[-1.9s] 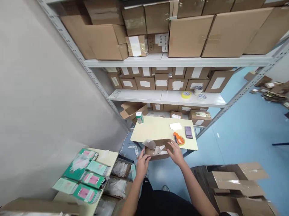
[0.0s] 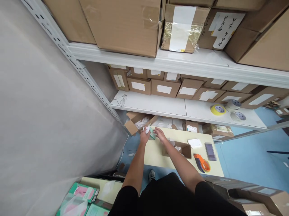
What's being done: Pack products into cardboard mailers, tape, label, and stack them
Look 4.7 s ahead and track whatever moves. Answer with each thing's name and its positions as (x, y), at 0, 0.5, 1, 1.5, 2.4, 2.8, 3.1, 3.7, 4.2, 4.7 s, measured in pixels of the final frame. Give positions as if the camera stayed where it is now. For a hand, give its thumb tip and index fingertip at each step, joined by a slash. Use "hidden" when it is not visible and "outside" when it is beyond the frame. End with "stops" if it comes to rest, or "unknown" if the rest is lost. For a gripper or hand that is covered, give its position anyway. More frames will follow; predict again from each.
small brown cardboard mailer box: (178, 149) (178, 149) (179, 149) (179, 150) (177, 149) (178, 149) (178, 149) (180, 150) (183, 153) (183, 153)
green and white product box: (151, 133) (180, 143) (186, 150) (191, 151) (181, 150) (181, 151) (181, 150) (183, 151) (189, 152) (194, 154)
left hand: (149, 131)/(145, 126) (164, 140)/(163, 134) (172, 153)/(171, 145) (178, 152)/(179, 146) (173, 149)/(171, 145) (172, 150)/(171, 146) (173, 147)/(171, 146) (169, 145)/(170, 145) (176, 147)/(176, 145) (183, 145)/(180, 144)
right hand: (156, 129)/(155, 127) (186, 146)/(185, 143) (191, 150)/(192, 144) (189, 156)/(190, 148) (184, 156)/(182, 150) (190, 157)/(192, 152) (187, 155)/(188, 151) (187, 157)/(188, 152) (190, 156)/(189, 150) (195, 153)/(190, 150)

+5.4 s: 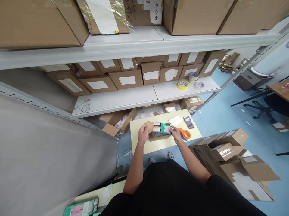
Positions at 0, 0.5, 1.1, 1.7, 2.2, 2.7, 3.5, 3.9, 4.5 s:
small brown cardboard mailer box: (159, 136) (161, 132) (161, 133) (167, 143) outside outside outside outside outside
green and white product box: (163, 128) (162, 132) (161, 135) (165, 144) outside outside outside outside outside
left hand: (149, 126)/(150, 122) (155, 134)/(151, 127) (154, 142)/(155, 140) (161, 155)/(163, 155) outside outside outside outside outside
right hand: (169, 128)/(169, 126) (169, 129)/(171, 124) (171, 130)/(171, 124) (172, 133)/(169, 128) (152, 204)/(143, 200) outside outside outside outside

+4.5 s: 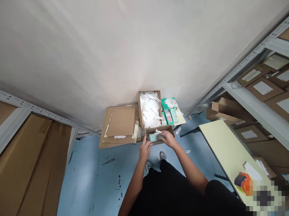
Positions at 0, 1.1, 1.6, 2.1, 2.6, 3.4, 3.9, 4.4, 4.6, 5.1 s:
small brown cardboard mailer box: (159, 136) (238, 146) (237, 141) (237, 142) (234, 142) stops
green and white product box: (155, 137) (232, 143) (231, 138) hidden hidden hidden hidden hidden hidden hidden
handful of white packing paper: (158, 133) (239, 149) (237, 144) (234, 142) (232, 145) (235, 145) (231, 142) (234, 142) stops
left hand: (151, 144)/(153, 144) (222, 142)/(221, 143) (226, 135)/(228, 136) (225, 136)/(223, 137) (223, 139)/(224, 142) (224, 141)/(233, 141) (228, 140)/(231, 138) (231, 138)/(227, 138) (231, 136)/(235, 132) (228, 136)/(233, 136)
right hand: (160, 137)/(158, 135) (258, 159)/(260, 154) (256, 157)/(260, 155) (241, 151)/(247, 153) (234, 154)/(244, 154) (233, 153)/(244, 154) (229, 150)/(233, 148) (238, 151)/(238, 154) (235, 152)/(241, 158) (234, 151)/(245, 153)

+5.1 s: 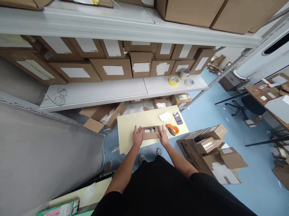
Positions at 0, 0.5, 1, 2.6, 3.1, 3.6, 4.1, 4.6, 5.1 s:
small brown cardboard mailer box: (150, 133) (151, 131) (159, 127) (159, 127) (159, 128) (164, 127) stops
orange and blue tape dispenser: (173, 129) (173, 129) (173, 129) hidden (168, 126) (170, 129) (172, 131) (175, 130) (179, 128)
left hand: (143, 135)/(144, 128) (146, 135)/(145, 129) (157, 132)/(153, 127) (161, 142)/(154, 130) (158, 132)/(155, 126) (171, 124)/(170, 125) (172, 126)/(170, 126) (175, 124)/(174, 123) (183, 124)/(182, 126)
right hand: (158, 134)/(160, 126) (158, 132)/(158, 129) (166, 128)/(166, 126) unknown

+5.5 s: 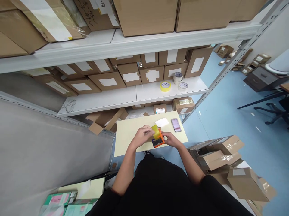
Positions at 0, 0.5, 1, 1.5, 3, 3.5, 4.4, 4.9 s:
orange and blue tape dispenser: (158, 137) (157, 134) (160, 134) (156, 125) (152, 132) (148, 132) (148, 134) (154, 133)
left hand: (154, 131)/(155, 134) (152, 128)/(154, 130) (146, 127)/(148, 130) (146, 134)/(140, 125) (135, 133)/(138, 135) (138, 134)/(140, 137) (145, 143)/(143, 130) (145, 140)/(142, 131)
right hand: (159, 143)/(157, 139) (159, 141)/(157, 132) (160, 138)/(160, 134) (156, 126)/(158, 126) (151, 133)/(156, 133) (147, 135)/(153, 132) (145, 137)/(152, 134) (152, 135)/(158, 133)

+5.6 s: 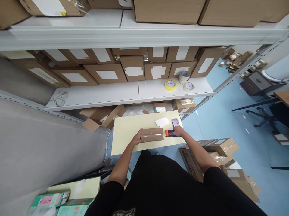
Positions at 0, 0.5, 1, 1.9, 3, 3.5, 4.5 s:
small brown cardboard mailer box: (152, 134) (152, 134) (144, 135) (158, 138) (147, 138) (161, 136) (149, 134)
orange and blue tape dispenser: (171, 133) (169, 134) (153, 133) (160, 135) (145, 137) (168, 136) (155, 132)
left hand: (145, 142)/(142, 129) (147, 132)/(140, 128) (134, 132)/(131, 131) (151, 133)/(153, 135) (138, 134)/(138, 132) (151, 132)/(152, 133) (140, 131)/(138, 131)
right hand: (170, 134)/(174, 133) (168, 135)/(172, 134) (153, 134)/(159, 133) (159, 135)/(165, 134) (144, 138)/(148, 135) (167, 136)/(171, 134) (157, 132)/(161, 132)

